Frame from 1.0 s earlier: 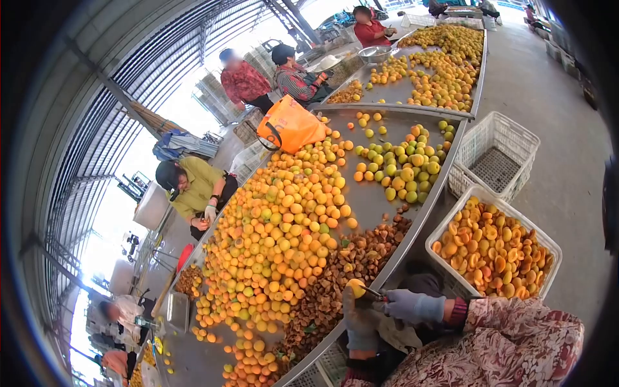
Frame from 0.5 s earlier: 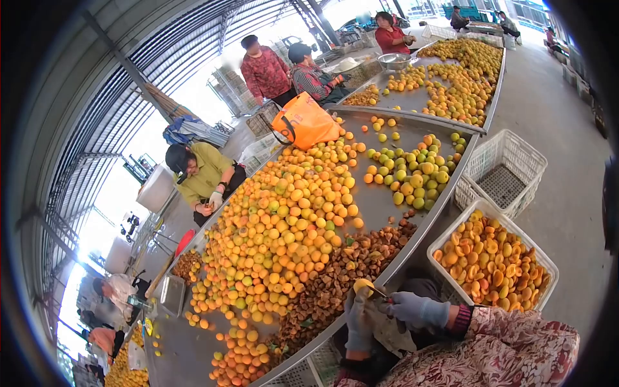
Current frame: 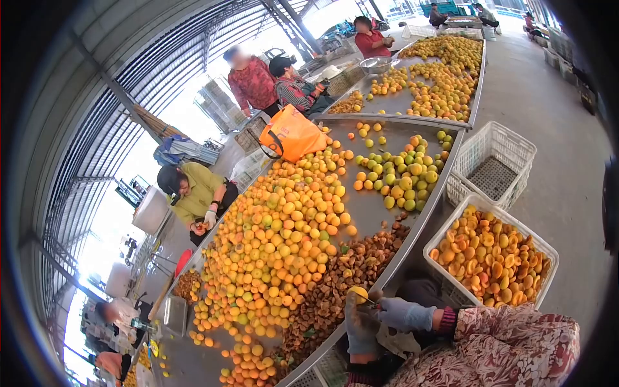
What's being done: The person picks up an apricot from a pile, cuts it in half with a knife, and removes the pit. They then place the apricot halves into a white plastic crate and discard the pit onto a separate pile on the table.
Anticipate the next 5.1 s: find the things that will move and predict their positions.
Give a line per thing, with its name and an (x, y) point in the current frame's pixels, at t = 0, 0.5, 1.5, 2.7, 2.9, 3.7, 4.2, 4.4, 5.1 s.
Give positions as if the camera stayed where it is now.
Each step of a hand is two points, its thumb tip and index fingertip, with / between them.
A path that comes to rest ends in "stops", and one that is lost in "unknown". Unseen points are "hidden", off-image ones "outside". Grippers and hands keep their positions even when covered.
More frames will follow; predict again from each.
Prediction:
red-handled knife: (374, 304) (381, 308) (370, 279) (353, 269) (350, 270) (339, 263) (360, 254) (363, 257) (366, 260)
apricot (half with the pit): (357, 295) (363, 295) (364, 299) (346, 288) (344, 290) (340, 279) (352, 275) (355, 277) (366, 279)
left hand: (350, 297)/(369, 292) (347, 298)/(376, 288) (366, 299)/(357, 291) (344, 285)/(341, 281) (344, 285)/(336, 280) (347, 278)/(333, 272) (349, 274)/(343, 272) (352, 272)/(350, 278) (355, 274)/(369, 281)
right hand: (374, 316)/(383, 318) (382, 318)/(389, 310) (360, 286)/(359, 297) (341, 275)/(344, 286) (343, 275)/(344, 287) (336, 268)/(342, 274) (348, 261)/(351, 272) (352, 264)/(356, 275) (362, 266)/(366, 276)

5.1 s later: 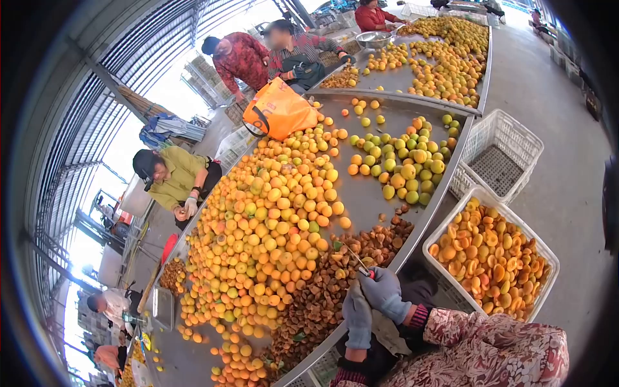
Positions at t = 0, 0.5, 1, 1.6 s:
red-handled knife: (364, 266) (346, 276) (375, 231) (465, 269)
apricot (half with the pit): (363, 287) (355, 288) (361, 289) (392, 300)
apricot half without pit: hidden hidden (366, 261) (455, 294)
left hand: (351, 283)/(366, 289) (341, 279)/(361, 272) (351, 280)/(372, 293) (379, 291)/(407, 297)
right hand: (358, 273)/(363, 283) (350, 282)/(359, 278) (358, 266)/(358, 255) (457, 282)/(452, 285)

